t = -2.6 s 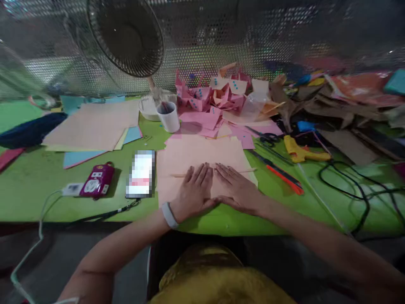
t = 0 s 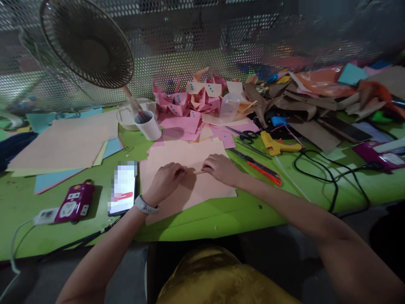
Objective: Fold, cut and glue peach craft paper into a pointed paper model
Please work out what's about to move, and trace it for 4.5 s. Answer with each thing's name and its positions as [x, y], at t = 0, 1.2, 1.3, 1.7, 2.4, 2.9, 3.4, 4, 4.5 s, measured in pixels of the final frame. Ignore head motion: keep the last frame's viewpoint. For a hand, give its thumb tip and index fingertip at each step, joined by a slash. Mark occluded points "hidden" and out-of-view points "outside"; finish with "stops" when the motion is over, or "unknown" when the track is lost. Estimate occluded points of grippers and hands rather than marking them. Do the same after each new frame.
folded peach paper model: [195, 172] [201, 170] [202, 170] [198, 169] [198, 174] [198, 175] [195, 175] [192, 175] [185, 177]
left hand: [183, 171]/[185, 173] [206, 192]/[202, 167] [205, 192]/[202, 168] [202, 191]/[201, 166] [206, 194]/[198, 169] [207, 193]/[198, 169] [193, 199]/[183, 170] [187, 202]/[179, 174] [187, 202]/[178, 174]
right hand: [202, 169]/[205, 170] [223, 158]/[227, 161] [219, 158]/[218, 156] [196, 191]/[199, 167] [199, 193]/[200, 169] [199, 193]/[200, 169] [211, 190]/[214, 162] [221, 186]/[225, 161] [178, 179]/[194, 181]

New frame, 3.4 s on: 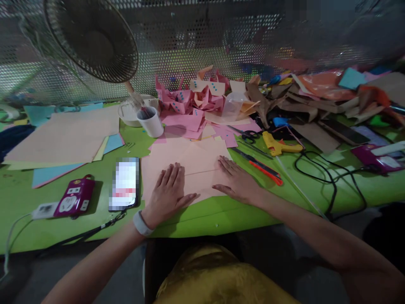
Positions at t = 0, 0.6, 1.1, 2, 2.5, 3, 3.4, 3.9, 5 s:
folded peach paper model: [197, 172] [194, 173] [187, 174] [194, 173] [195, 173] [201, 173] [189, 176] [190, 171] [194, 176]
left hand: [195, 196]/[185, 168] [188, 199]/[181, 171] [188, 199]/[180, 171] [188, 199]/[182, 172] [188, 181]/[180, 167] [202, 176]/[187, 181] [170, 181]/[154, 186] [173, 166]/[161, 175] [193, 159]/[189, 166]
right hand: [213, 187]/[216, 160] [222, 184]/[227, 159] [180, 176]/[196, 178] [235, 167]/[249, 167] [205, 173]/[217, 175] [203, 174]/[218, 175] [204, 173]/[218, 175] [203, 173]/[208, 168] [202, 180]/[189, 182]

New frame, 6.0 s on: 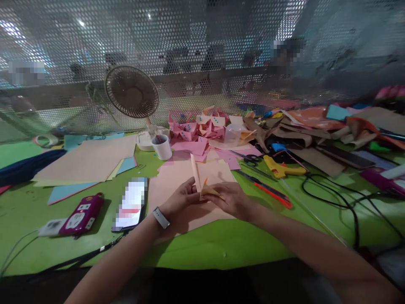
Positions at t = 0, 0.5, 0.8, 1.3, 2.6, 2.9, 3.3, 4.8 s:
left hand: [209, 197]/[207, 186] [210, 203]/[214, 189] [203, 195]/[214, 188] [215, 199]/[217, 194] [210, 189]/[204, 202] [194, 175]/[196, 183] [192, 176]/[194, 184] [192, 175]/[194, 178]
right hand: [205, 197]/[204, 193] [204, 191]/[210, 190] [205, 190]/[210, 183] [209, 180]/[212, 169] [213, 177]/[211, 175] [210, 184]/[214, 192] [210, 177]/[212, 184] [213, 171]/[210, 170]

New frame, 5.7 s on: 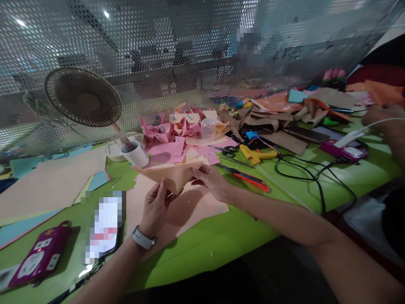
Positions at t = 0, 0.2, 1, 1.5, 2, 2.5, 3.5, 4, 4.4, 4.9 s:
left hand: [165, 180]/[171, 181] [166, 180]/[171, 182] [166, 179]/[168, 187] [167, 181]/[170, 186] [166, 181]/[170, 184] [168, 180]/[168, 188] [173, 182]/[175, 186] [170, 181]/[170, 192] [171, 181]/[171, 188] [170, 180]/[170, 187]
right hand: [189, 169]/[188, 171] [190, 167]/[189, 173] [193, 163]/[190, 173] [193, 163]/[192, 174] [194, 163]/[193, 172] [195, 163]/[192, 172] [177, 193]/[180, 194] [179, 183]/[185, 192] [187, 173]/[194, 178] [204, 151]/[205, 153]

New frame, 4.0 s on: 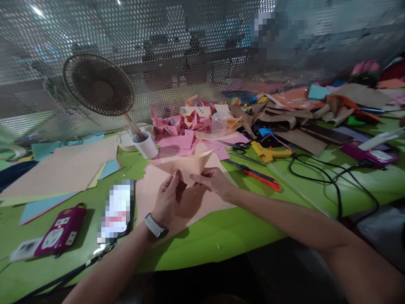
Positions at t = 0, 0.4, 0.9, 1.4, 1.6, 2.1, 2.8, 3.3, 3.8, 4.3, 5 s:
folded peach paper model: [188, 166] [187, 167] [186, 167] [185, 168] [184, 171] [181, 173] [186, 171] [189, 166] [191, 165] [184, 165] [180, 165]
left hand: [181, 172]/[179, 183] [182, 172]/[181, 179] [180, 172]/[180, 178] [175, 173]/[179, 171] [190, 182]/[189, 173] [193, 183]/[193, 179] [194, 187]/[192, 183] [171, 166]/[181, 166] [188, 182]/[187, 181] [177, 176]/[176, 176] [174, 171]/[176, 174]
right hand: [190, 175]/[194, 184] [198, 165]/[204, 171] [216, 145]/[216, 147] [201, 161]/[203, 165] [202, 162]/[203, 165] [195, 179]/[195, 176] [206, 152]/[203, 165] [196, 171]/[201, 174] [190, 180]/[193, 172] [199, 159]/[199, 166] [243, 150]/[244, 147]

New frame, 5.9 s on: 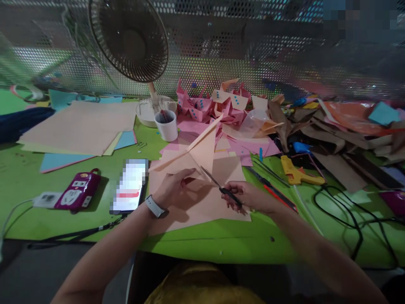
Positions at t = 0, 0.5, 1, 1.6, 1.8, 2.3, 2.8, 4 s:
left hand: [195, 168]/[196, 170] [201, 170]/[200, 178] unknown
right hand: [220, 198]/[225, 197] [218, 196]/[223, 196] [219, 202]/[226, 202] [216, 205]/[224, 202] [215, 206]/[224, 202] [215, 204]/[225, 202] stops

